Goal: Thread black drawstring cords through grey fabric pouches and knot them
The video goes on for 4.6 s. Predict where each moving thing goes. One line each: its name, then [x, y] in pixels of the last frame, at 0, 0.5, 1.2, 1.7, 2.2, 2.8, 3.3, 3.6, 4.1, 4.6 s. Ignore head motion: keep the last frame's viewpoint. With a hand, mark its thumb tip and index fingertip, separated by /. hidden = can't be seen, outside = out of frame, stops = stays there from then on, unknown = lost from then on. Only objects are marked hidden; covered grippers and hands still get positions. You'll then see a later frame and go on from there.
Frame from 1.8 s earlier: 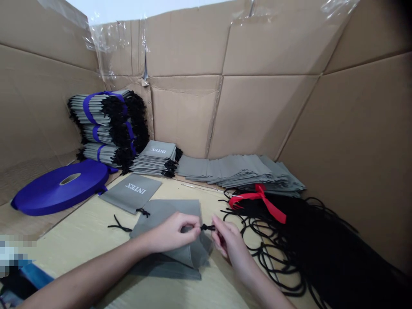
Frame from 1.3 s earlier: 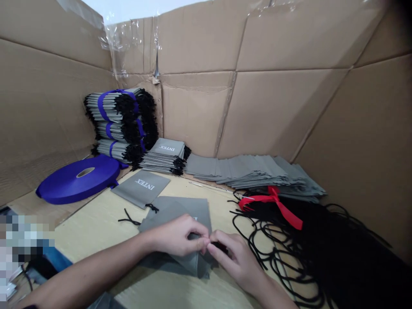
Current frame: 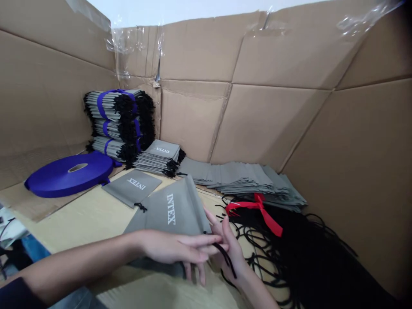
grey INTEX fabric pouch: [173, 216] [161, 230] [157, 237] [156, 236] [159, 236] [163, 242] [164, 241] [165, 240] [172, 231] [174, 236]
black drawstring cord: [222, 252] [184, 237] [195, 231] [204, 220] [205, 220] [209, 215] [210, 213] [212, 212] [208, 211] [208, 214]
left hand: [212, 262]/[228, 238] [186, 207]/[196, 210] [192, 224]/[193, 224] [200, 220]/[188, 220] [197, 224]/[198, 221] [201, 219]/[195, 223] [202, 217]/[190, 222] [202, 212]/[191, 219] [205, 205]/[192, 213] [201, 213]/[201, 221]
right hand: [222, 213]/[201, 209] [188, 234]/[184, 238] [197, 221]/[199, 235] unknown

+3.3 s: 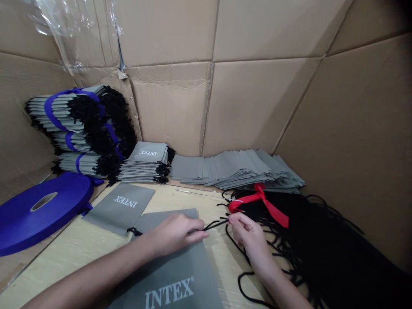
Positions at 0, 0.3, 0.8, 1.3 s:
grey INTEX fabric pouch: [169, 279] [170, 279] [176, 269] [180, 265]
left hand: [208, 234]/[195, 241] [206, 229]/[195, 238] [209, 223]/[195, 233] [206, 228]/[207, 235]
right hand: [230, 214]/[228, 224] [233, 213]/[230, 223] [222, 226]/[216, 216] [224, 219]/[225, 234]

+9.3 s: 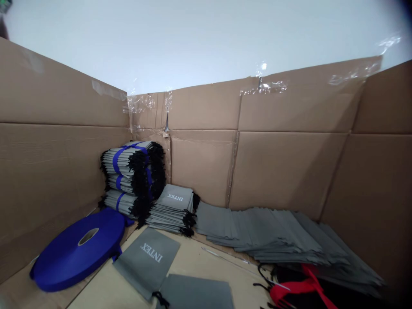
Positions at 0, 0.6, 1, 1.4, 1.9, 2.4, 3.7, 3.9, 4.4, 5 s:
black drawstring cord: hidden hidden outside [213, 306] [215, 303] [218, 306] outside outside outside outside

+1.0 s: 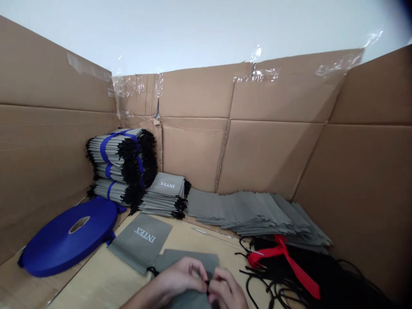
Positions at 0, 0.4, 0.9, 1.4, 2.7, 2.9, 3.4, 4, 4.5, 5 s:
grey INTEX fabric pouch: [190, 301] [195, 298] outside outside outside outside outside outside outside outside
black drawstring cord: [208, 283] [202, 272] [204, 270] [206, 272] [204, 277] [206, 284] [201, 278] [203, 280] [209, 278] [207, 276]
left hand: [208, 292]/[205, 282] [201, 274]/[202, 273] [201, 273]/[201, 271] [204, 274]/[205, 274] [202, 279]/[200, 284] [204, 284]/[203, 291] [202, 281]/[204, 283] [201, 283]/[203, 279] [205, 281]/[204, 291] [207, 282]/[207, 284]

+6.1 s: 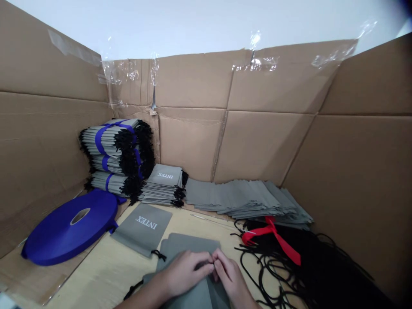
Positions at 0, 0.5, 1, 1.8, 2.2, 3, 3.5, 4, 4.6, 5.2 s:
grey INTEX fabric pouch: [190, 299] [189, 294] [190, 299] outside outside outside outside outside [180, 302] [163, 217]
black drawstring cord: [212, 262] [210, 257] [215, 256] [211, 257] [210, 260] [209, 268] [207, 266] [208, 254] [212, 255] [162, 259]
left hand: [213, 265]/[215, 273] [209, 260]/[203, 263] [211, 258]/[214, 263] [207, 260]/[209, 263] [205, 263]/[207, 268] [210, 271]/[206, 278] [207, 267]/[201, 276] [207, 257]/[204, 266] [208, 258]/[205, 268] [140, 209]/[137, 201]
right hand: [213, 257]/[214, 271] [211, 249]/[216, 264] [218, 246]/[222, 258] [220, 245]/[212, 256] [211, 253]/[213, 264] [208, 261]/[213, 271] [211, 259]/[213, 269] [213, 249]/[211, 263] [215, 246]/[223, 262] [227, 240]/[224, 241]

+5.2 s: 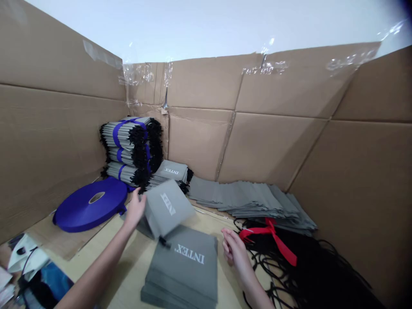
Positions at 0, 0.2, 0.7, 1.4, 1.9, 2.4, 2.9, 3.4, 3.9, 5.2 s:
grey INTEX fabric pouch: [167, 208] [157, 199] [151, 211] stops
black drawstring cord: [164, 241] [171, 217] [157, 235] stops
small stack of grey pouches: [183, 266] [183, 266] [183, 266] [183, 266] [186, 268] [201, 249] [204, 243] stops
long metal threading needle: [212, 215] [212, 215] [212, 215] [212, 215] [212, 215] [212, 215] [219, 214] [223, 227] [233, 236] [229, 257]
left hand: [147, 197]/[146, 190] [138, 204]/[133, 196] [126, 211]/[123, 205] [128, 226]/[132, 220] outside/[212, 283] [218, 277]/[227, 265] [201, 244]/[211, 236] [194, 225]/[198, 225] [199, 229]/[199, 242] [202, 236]/[202, 253]
right hand: [223, 232]/[222, 234] [222, 234]/[221, 237] [219, 237]/[219, 239] [225, 241]/[224, 242] [228, 240]/[227, 240] [228, 233]/[221, 226] [215, 214]/[208, 213] [213, 231]/[204, 225] [218, 238]/[209, 235] [213, 252]/[203, 245]

